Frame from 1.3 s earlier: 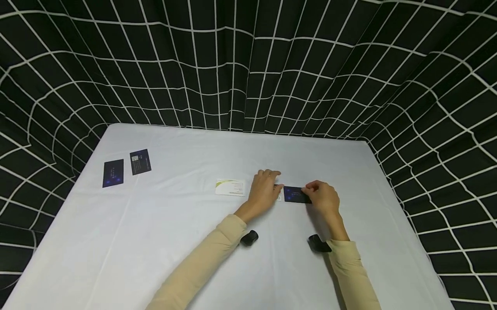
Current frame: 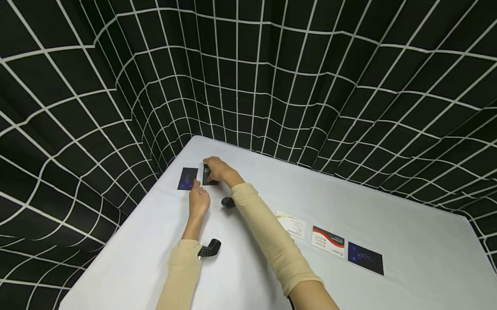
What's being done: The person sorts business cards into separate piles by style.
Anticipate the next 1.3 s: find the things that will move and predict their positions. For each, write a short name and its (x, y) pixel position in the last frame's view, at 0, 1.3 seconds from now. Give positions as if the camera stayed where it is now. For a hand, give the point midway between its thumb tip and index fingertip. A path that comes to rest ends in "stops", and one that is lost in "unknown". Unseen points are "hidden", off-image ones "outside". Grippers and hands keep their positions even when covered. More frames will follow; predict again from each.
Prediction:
dark business card with QR code: (209, 176) (221, 180)
left hand: (202, 183) (217, 180)
right hand: (210, 168) (231, 171)

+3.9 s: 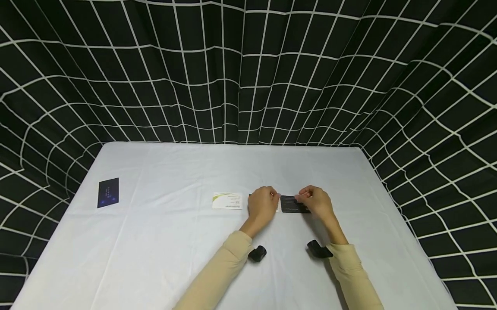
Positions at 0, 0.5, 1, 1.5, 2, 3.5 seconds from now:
dark blue business card with purple pattern: (108, 193) (108, 193) (108, 193) (104, 191) (108, 197) (208, 182)
left hand: (281, 195) (177, 188) (114, 195) (108, 196) (98, 199) (203, 180)
right hand: (302, 196) (229, 186) (139, 191) (112, 187) (114, 186) (221, 173)

